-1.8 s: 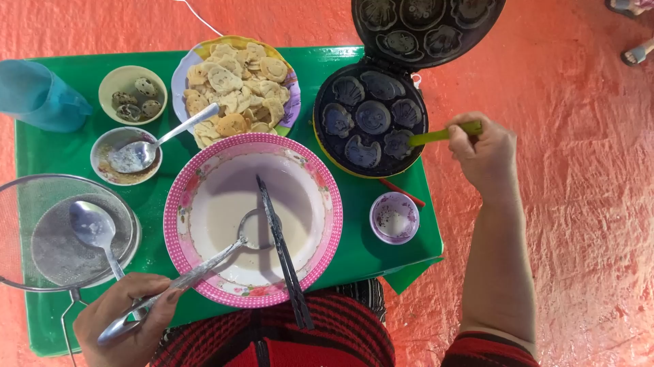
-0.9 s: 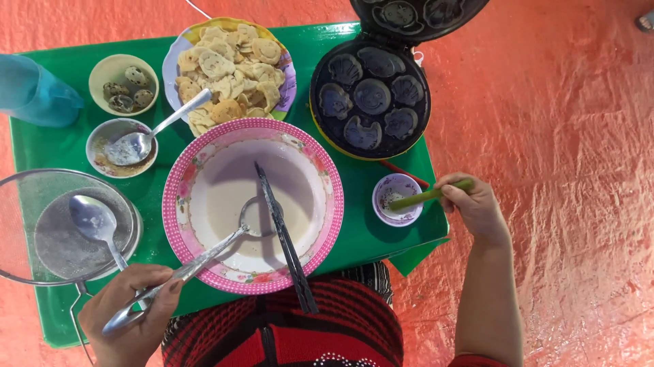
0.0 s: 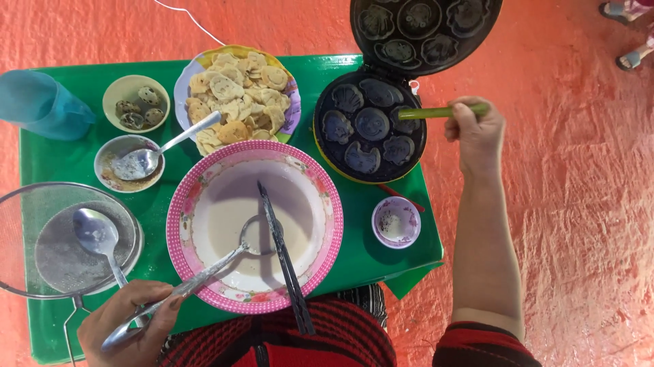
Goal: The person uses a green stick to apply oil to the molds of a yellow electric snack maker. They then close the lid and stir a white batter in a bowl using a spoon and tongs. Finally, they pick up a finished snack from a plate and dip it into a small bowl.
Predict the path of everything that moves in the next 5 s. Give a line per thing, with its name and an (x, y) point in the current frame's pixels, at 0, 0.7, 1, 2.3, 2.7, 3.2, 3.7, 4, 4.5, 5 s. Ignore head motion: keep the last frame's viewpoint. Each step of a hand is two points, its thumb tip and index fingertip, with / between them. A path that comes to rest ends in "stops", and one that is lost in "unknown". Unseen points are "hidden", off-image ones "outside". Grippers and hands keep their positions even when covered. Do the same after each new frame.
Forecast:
green stick: (442, 112) (428, 114) (434, 114) (433, 224) (427, 226) (450, 106) (411, 90) (403, 93) (412, 106) (399, 104)
right hand: (457, 107)/(452, 105) (436, 110)/(430, 108) (448, 107)/(440, 107) (447, 220)/(439, 219) (442, 221)/(434, 222) (464, 106)/(463, 101) (416, 93)/(418, 85) (406, 96)/(404, 91) (415, 112)/(406, 104) (399, 113)/(402, 106)

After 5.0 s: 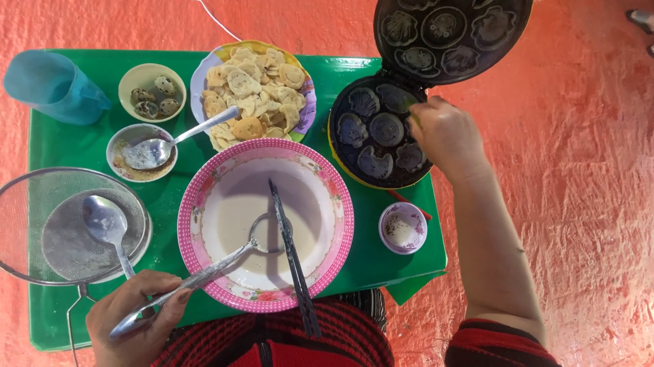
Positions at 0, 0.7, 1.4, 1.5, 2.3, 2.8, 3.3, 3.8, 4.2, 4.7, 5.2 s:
green stick: (413, 112) (415, 109) (458, 216) (446, 236) (453, 232) (391, 112) (381, 109) (380, 112) (442, 160) (434, 237) (445, 191)
right hand: (412, 120)/(415, 114) (414, 116)/(412, 107) (466, 227)/(464, 217) (452, 250)/(453, 236) (464, 243)/(462, 236) (393, 119)/(391, 106) (383, 113)/(381, 101) (381, 115)/(380, 106) (456, 165)/(447, 157) (447, 243)/(441, 235) (460, 196)/(452, 190)

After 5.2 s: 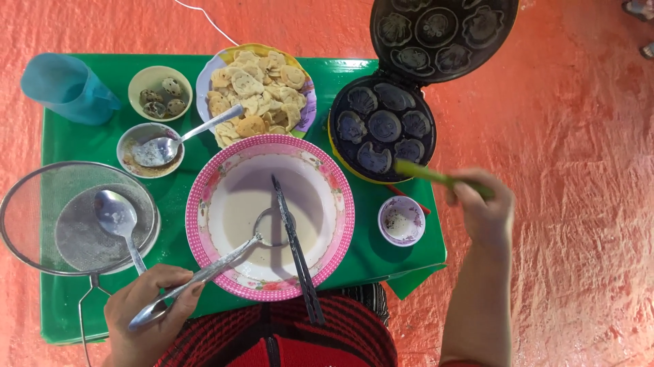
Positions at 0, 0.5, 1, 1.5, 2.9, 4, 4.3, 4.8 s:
green stick: (442, 179) (379, 135) (370, 133) (382, 135) (492, 139) (447, 53) (447, 38) (445, 48)
right hand: (457, 183)/(450, 177) (384, 138)/(380, 133) (374, 132)/(370, 130) (386, 134)/(385, 133) (507, 147)/(501, 140) (456, 62)/(451, 54) (455, 51)/(452, 42) (451, 59)/(451, 47)

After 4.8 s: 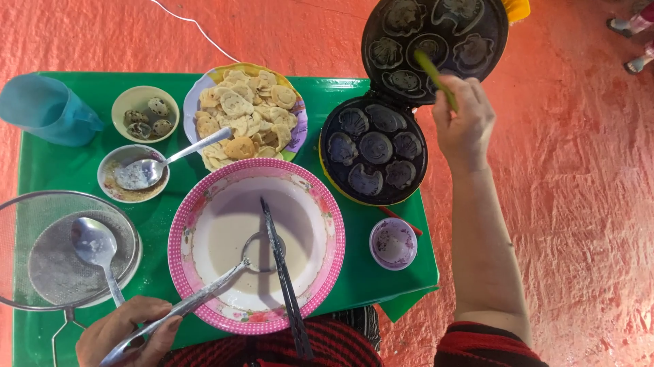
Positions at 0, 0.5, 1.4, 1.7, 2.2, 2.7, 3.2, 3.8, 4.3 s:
green stick: (436, 79) (460, 62) (481, 32) (482, 131) (424, 244) (504, 75) (489, 48) (461, 43) (421, 39)
left hand: (177, 312)/(169, 313) (180, 314)/(171, 315) (179, 316)/(171, 317) (178, 319)/(169, 317) (179, 319)/(168, 317) (181, 313)/(173, 310) (184, 298)/(176, 300) stops
right hand: (443, 90)/(442, 79) (465, 73)/(464, 66) (493, 44)/(488, 35) (500, 140)/(493, 129) (437, 244)/(432, 239) (516, 93)/(516, 82) (501, 58)/(493, 55) (470, 54)/(469, 44) (427, 49)/(427, 41)

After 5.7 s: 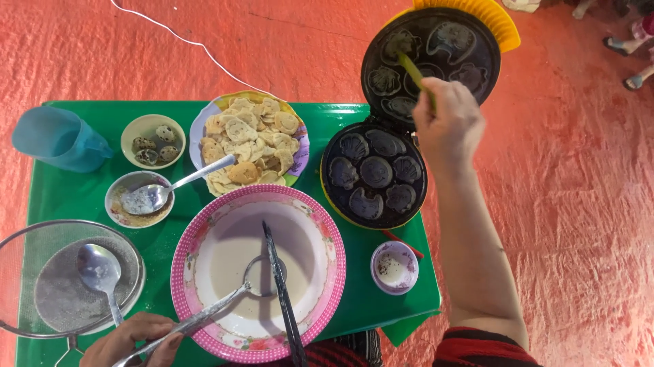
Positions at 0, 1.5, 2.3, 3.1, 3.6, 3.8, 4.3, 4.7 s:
green stick: (418, 81) (426, 63) (452, 92) (436, 92) (444, 105) (436, 102) (440, 272) (431, 281)
left hand: (182, 324)/(176, 330) (188, 327)/(180, 327) (188, 327)/(177, 329) (189, 331)/(177, 329) (187, 333)/(176, 331) (189, 335)/(177, 332) (189, 340)/(178, 334) (189, 341)/(180, 335)
right hand: (428, 91)/(424, 84) (435, 71)/(430, 64) (467, 97)/(459, 94) (447, 102)/(443, 100) (453, 115)/(452, 108) (447, 112)/(442, 109) (456, 278)/(442, 276) (444, 288)/(432, 282)

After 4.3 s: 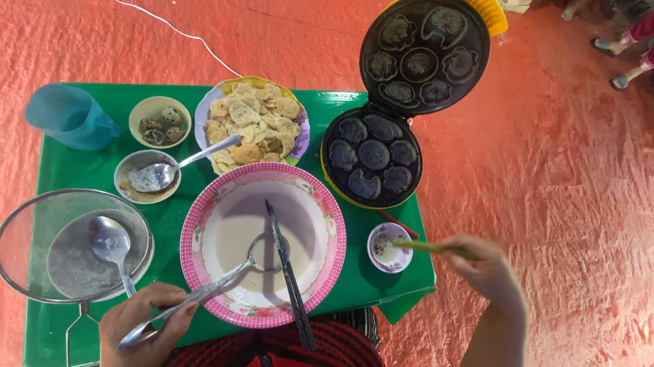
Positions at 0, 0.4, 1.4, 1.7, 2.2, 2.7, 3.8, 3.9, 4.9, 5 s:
green stick: (434, 249) (426, 258) (477, 98) (471, 89) (454, 105) (450, 108) (446, 208) (433, 234) (415, 109) (411, 105)
right hand: (450, 254)/(437, 252) (438, 265)/(427, 259) (488, 114)/(481, 106) (485, 104)/(479, 97) (466, 117)/(461, 107) (461, 118)/(458, 112) (470, 211)/(457, 204) (455, 237)/(444, 236) (422, 118)/(420, 111) (419, 114)/(414, 106)

